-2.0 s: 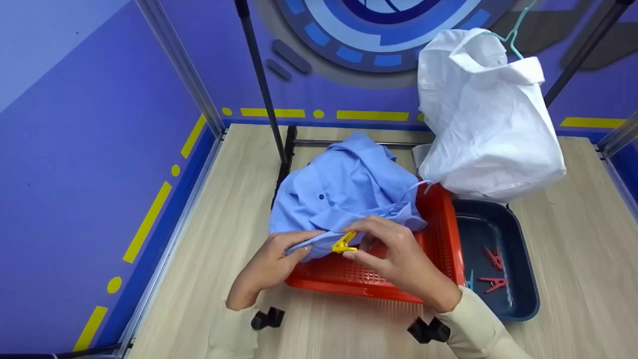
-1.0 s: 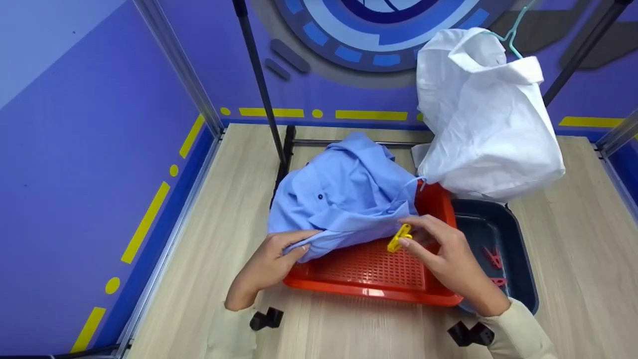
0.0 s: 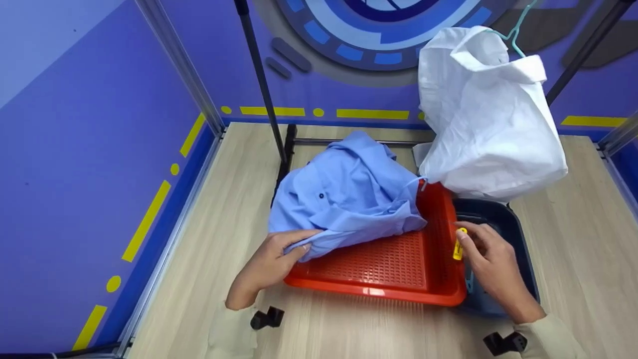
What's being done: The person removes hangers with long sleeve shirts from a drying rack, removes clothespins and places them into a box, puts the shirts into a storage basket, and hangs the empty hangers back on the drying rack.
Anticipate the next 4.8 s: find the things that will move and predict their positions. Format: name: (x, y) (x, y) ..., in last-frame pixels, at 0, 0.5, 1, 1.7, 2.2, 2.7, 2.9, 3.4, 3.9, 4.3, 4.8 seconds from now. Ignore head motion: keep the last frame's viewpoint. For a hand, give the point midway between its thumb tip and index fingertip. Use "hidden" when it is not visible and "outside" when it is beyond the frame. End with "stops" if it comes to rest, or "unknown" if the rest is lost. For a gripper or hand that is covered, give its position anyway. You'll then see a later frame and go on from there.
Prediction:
yellow clothespin: (460, 244) (470, 246) (468, 254) (465, 264) stops
light blue wire hanger: (405, 191) (404, 192) (405, 191) (405, 190) (413, 201) (414, 231) (413, 234) (410, 235) (409, 235) (417, 229) (421, 222)
left hand: (320, 244) (321, 244) (320, 244) (320, 245) (321, 249) (322, 252) (321, 253) (330, 252) (330, 257) (331, 254) (326, 247)
right hand: (459, 232) (471, 237) (469, 250) (466, 250) (465, 232) (436, 228) (430, 240) (425, 245) (422, 245) (431, 238) (448, 226)

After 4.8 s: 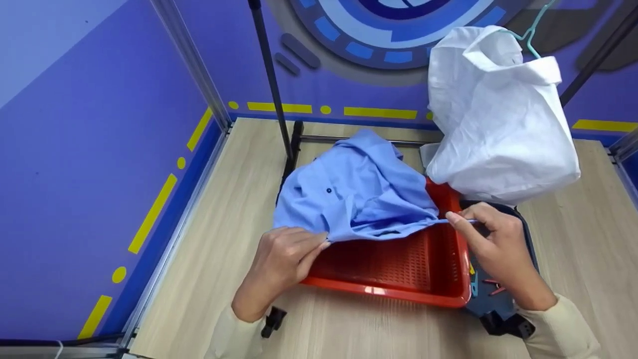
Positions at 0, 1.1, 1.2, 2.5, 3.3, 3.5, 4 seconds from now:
blue long sleeve shirt: (353, 190) (353, 191) (354, 191) (352, 196) (349, 206) stops
light blue wire hanger: (429, 222) (416, 215) (417, 215) (454, 185) (449, 226) (446, 216) (427, 216)
left hand: (332, 244) (318, 239) (317, 239) (326, 234) (339, 256) (340, 260) (343, 261)
right hand: (456, 228) (480, 217) (481, 217) (519, 222) (539, 205) (540, 201) (520, 195)

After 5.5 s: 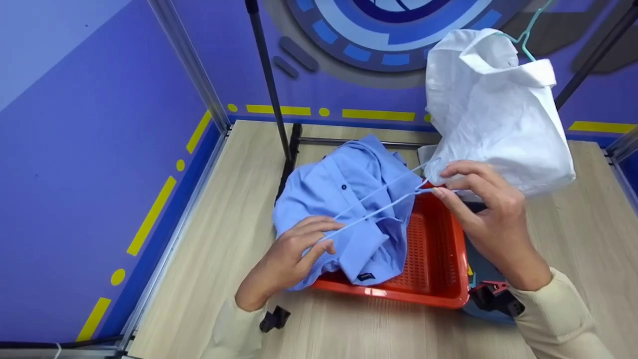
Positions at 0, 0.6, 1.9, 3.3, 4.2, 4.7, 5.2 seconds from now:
light blue wire hanger: (389, 199) (348, 123) (298, 82) stops
left hand: (333, 253) (308, 214) (291, 143) (356, 264) (351, 255) (353, 258) (353, 259)
right hand: (442, 194) (479, 186) (458, 221) (417, 228) (412, 241) (409, 243) (395, 255)

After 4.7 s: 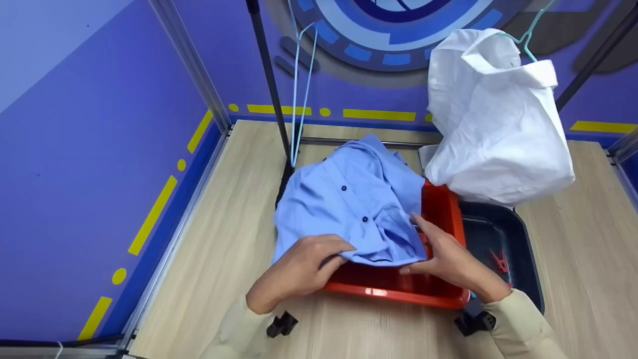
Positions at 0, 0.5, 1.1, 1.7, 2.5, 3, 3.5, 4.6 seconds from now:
left hand: (354, 258) (354, 260) (347, 255) (341, 244) (371, 250) (381, 237) (369, 239) (372, 233)
right hand: (410, 244) (396, 255) (410, 253) (422, 245) (401, 263) (381, 251) (381, 243) (416, 243)

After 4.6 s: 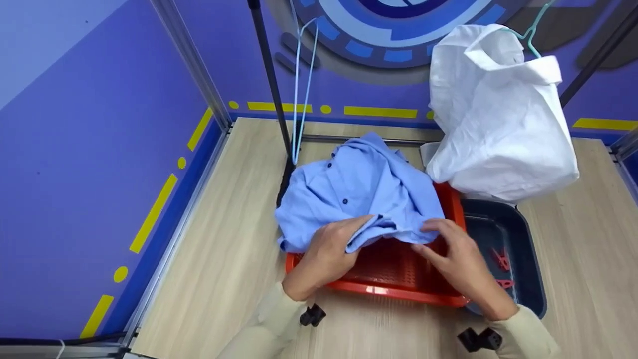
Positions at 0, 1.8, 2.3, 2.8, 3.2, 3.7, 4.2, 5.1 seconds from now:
blue long sleeve shirt: (360, 195) (378, 222) (391, 232) (385, 223) (373, 219) (373, 216) (363, 210) (363, 210)
left hand: (374, 231) (436, 274) (454, 294) (406, 256) (387, 234) (391, 234) (342, 218) (344, 224)

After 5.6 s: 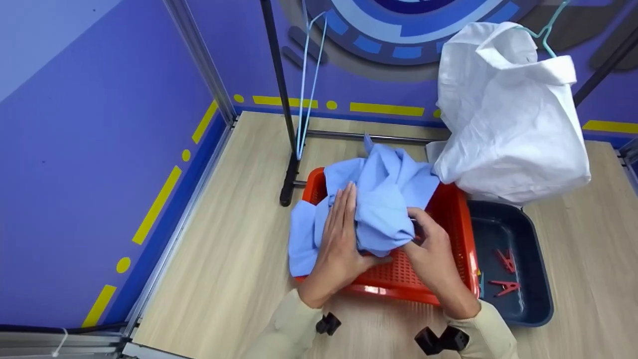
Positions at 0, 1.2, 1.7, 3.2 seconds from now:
blue long sleeve shirt: (371, 204) (364, 199) (368, 207) (414, 241)
left hand: (376, 226) (376, 218) (393, 237) (474, 308)
right hand: (394, 225) (466, 239) (460, 243) (464, 245)

